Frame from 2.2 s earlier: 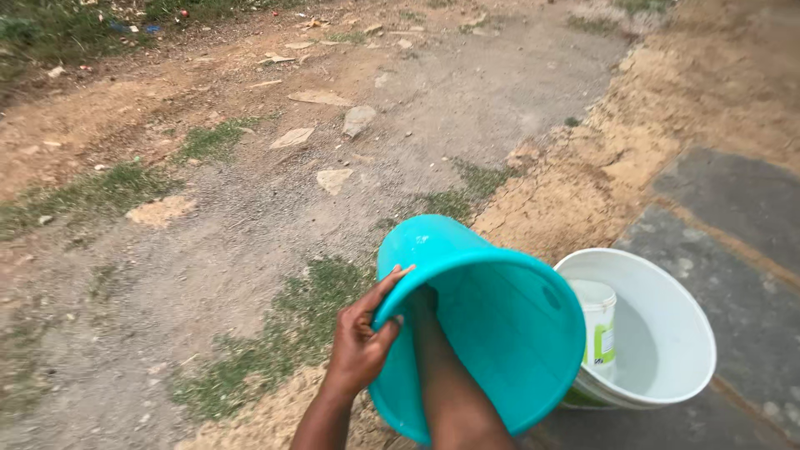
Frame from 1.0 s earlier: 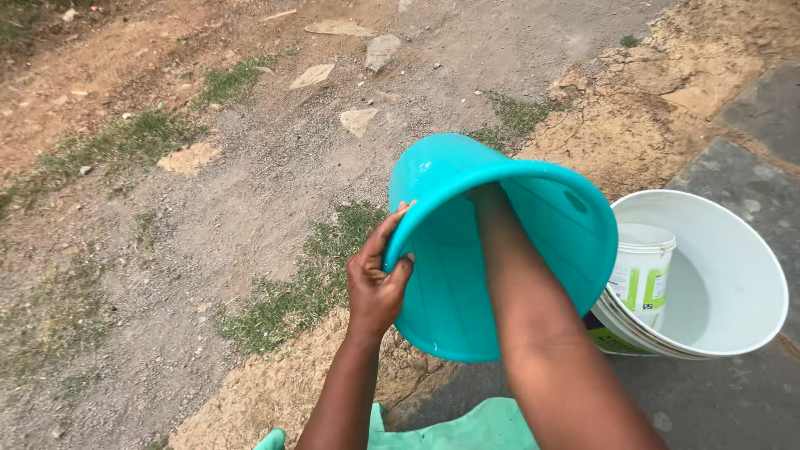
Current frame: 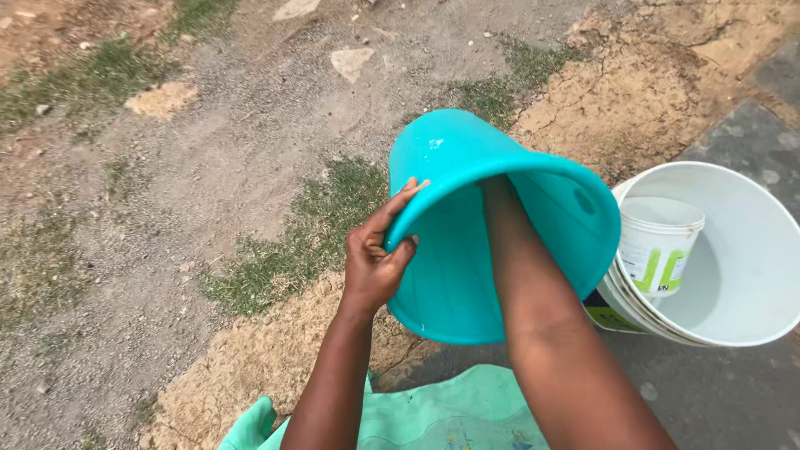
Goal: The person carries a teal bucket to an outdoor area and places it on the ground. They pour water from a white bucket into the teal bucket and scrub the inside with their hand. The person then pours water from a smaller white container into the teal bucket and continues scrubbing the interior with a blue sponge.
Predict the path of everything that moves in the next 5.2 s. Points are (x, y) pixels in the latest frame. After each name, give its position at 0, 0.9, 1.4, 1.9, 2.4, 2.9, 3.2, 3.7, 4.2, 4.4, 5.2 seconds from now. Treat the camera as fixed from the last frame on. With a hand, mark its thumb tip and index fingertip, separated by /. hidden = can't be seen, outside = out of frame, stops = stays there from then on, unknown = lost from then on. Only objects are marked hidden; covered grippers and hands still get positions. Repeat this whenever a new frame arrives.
teal plastic bucket: (500, 230) (486, 248) (487, 248) (478, 250) (481, 248) (478, 244) (478, 248) (483, 255) (472, 243) (472, 235) (454, 239)
left hand: (410, 238)/(417, 189) (423, 240)/(431, 197) (437, 242)/(451, 198) (437, 237)/(440, 196) (439, 234)/(442, 196) (435, 230)/(438, 192) (437, 234)/(443, 196) (439, 235)/(442, 198) (411, 213)/(404, 184) (399, 206)/(399, 182) (395, 210)/(387, 175)
right hand: (470, 134)/(463, 134) (456, 187)/(452, 190) (426, 227)/(421, 228) (469, 208)/(462, 210) (455, 187)/(449, 190) (427, 209)/(421, 212) (468, 189)/(461, 193) (433, 211)/(429, 211) (463, 171)/(457, 172) (425, 174)/(420, 172) (411, 332)/(396, 283)

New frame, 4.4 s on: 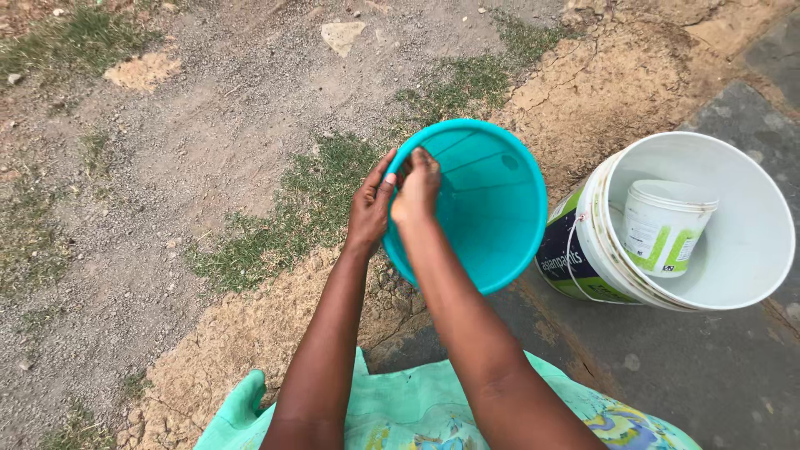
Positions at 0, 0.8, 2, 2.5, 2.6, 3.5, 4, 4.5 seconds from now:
teal plastic bucket: (464, 207) (445, 214) (462, 192) (466, 197) (462, 210) (474, 216) (473, 204) (475, 209)
left hand: (394, 177)/(394, 154) (390, 180)/(382, 147) (409, 214)/(397, 197) (407, 205)/(396, 178) (404, 205)/(394, 179) (416, 206)/(408, 168) (415, 217)/(405, 172) (417, 219)/(410, 177)
right hand: (418, 149)/(413, 148) (400, 307)/(386, 259) (400, 262)/(396, 233) (400, 256)/(390, 208) (402, 233)/(383, 211) (407, 200)/(426, 166) (434, 177)/(427, 157) (442, 173)/(432, 160)

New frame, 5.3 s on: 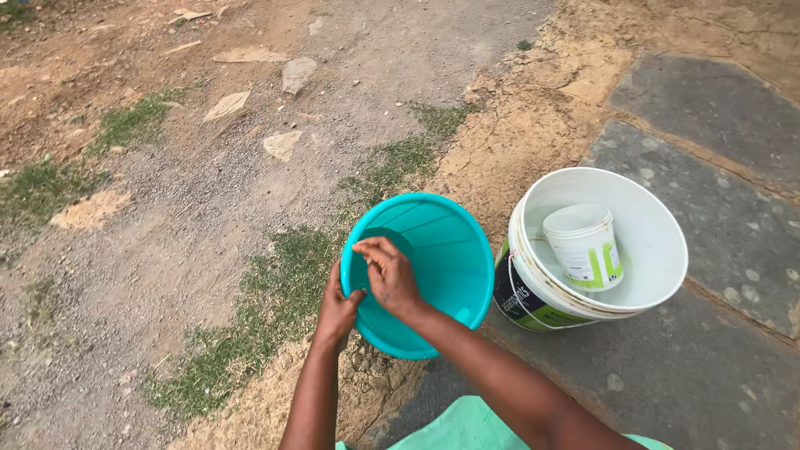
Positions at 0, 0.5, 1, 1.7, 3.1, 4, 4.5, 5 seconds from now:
teal plastic bucket: (418, 275) (416, 285) (415, 282) (409, 283) (410, 317) (408, 284) (412, 306) (428, 305)
left hand: (365, 293)/(347, 254) (358, 296)/(344, 258) (358, 294)/(347, 257) (350, 296)/(340, 260) (362, 291)/(354, 259) (349, 290)/(334, 274) (349, 286)/(314, 265) (360, 297)/(348, 268)
right hand: (374, 264)/(355, 250) (385, 257)/(359, 226) (367, 266)/(350, 230) (428, 216)/(444, 182) (386, 254)/(384, 244) (436, 221)/(443, 207) (407, 230)/(414, 221) (378, 251)/(367, 238)

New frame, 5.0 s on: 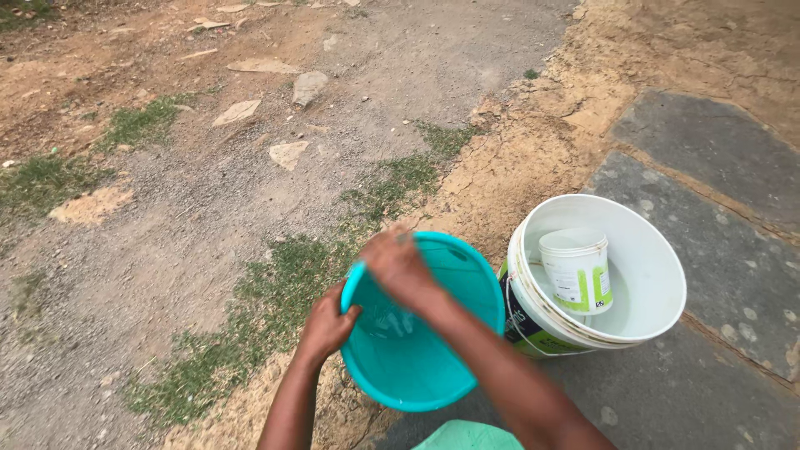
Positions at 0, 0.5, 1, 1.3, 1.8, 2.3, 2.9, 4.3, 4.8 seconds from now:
teal plastic bucket: (422, 320) (407, 311) (412, 329) (409, 318) (393, 284) (395, 287) (417, 288) (418, 281) (425, 284)
left hand: (355, 308)/(344, 278) (344, 307)/(328, 275) (363, 301)/(349, 270) (352, 305)/(341, 274) (333, 301)/(321, 290) (338, 289)/(321, 261) (359, 297)/(351, 266) (366, 300)/(359, 265) (376, 294)/(366, 263)
right hand: (376, 262)/(366, 249) (428, 230)/(420, 203) (400, 256)/(389, 251) (402, 239)/(393, 232) (432, 225)/(438, 213) (423, 224)/(423, 212) (396, 252)/(377, 220) (438, 242)/(461, 200) (380, 288)/(361, 264)

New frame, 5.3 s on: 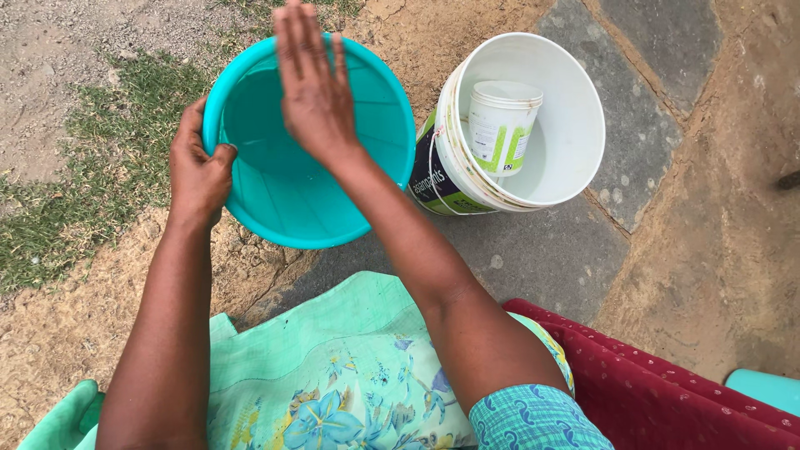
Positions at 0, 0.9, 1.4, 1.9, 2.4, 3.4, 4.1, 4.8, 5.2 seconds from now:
teal plastic bucket: (309, 140) (291, 134) (300, 130) (292, 129) (290, 123) (303, 141) (302, 159) stops
left hand: (230, 149)/(222, 97) (212, 154)/(190, 100) (211, 143)/(191, 89) (208, 144)/(187, 91) (207, 141)/(178, 101) (224, 151)/(197, 91) (239, 143)/(201, 113) (233, 145)/(210, 92) (237, 148)/(221, 88)
right hand: (311, 80)/(282, 9) (294, 83)/(302, 15) (222, 125)/(178, 66) (347, 67)/(365, 9) (318, 59)/(348, 2) (217, 114)/(184, 54) (317, 64)/(328, 51) (234, 96)/(204, 63) (279, 72)/(252, 10)

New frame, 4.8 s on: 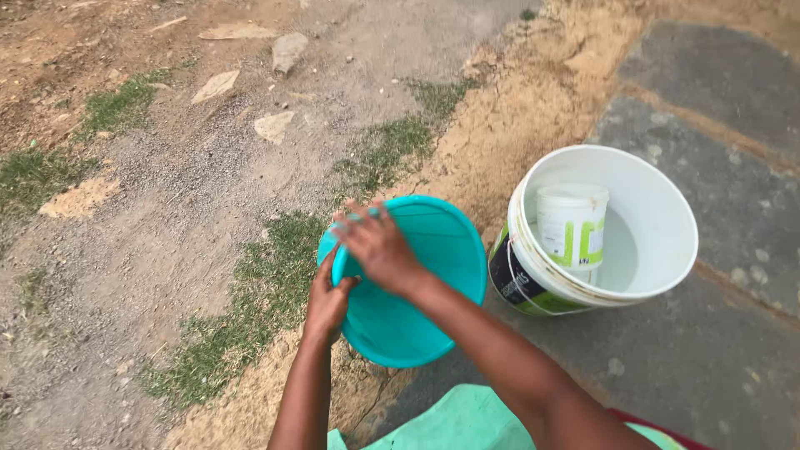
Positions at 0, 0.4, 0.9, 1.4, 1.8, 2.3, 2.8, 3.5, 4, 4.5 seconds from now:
teal plastic bucket: (405, 280) (407, 281) (401, 272) (409, 282) (407, 282) (411, 283) (381, 265) (381, 273) (413, 279) (409, 271)
left hand: (355, 280)/(339, 244) (359, 283)/(346, 240) (348, 287)/(328, 255) (358, 282)/(342, 243) (346, 281)/(331, 242) (356, 283)/(346, 244) (328, 284)/(309, 250) (321, 267)/(290, 255) (355, 280)/(326, 257) (348, 274)/(336, 252)
right hand: (357, 246)/(338, 228) (386, 222)/(367, 188) (423, 202)/(438, 176) (414, 208)/(416, 191) (351, 258)/(336, 223) (397, 225)/(390, 187) (439, 224)/(455, 188) (428, 215)/(421, 200) (433, 207)/(419, 192) (352, 264)/(335, 229)

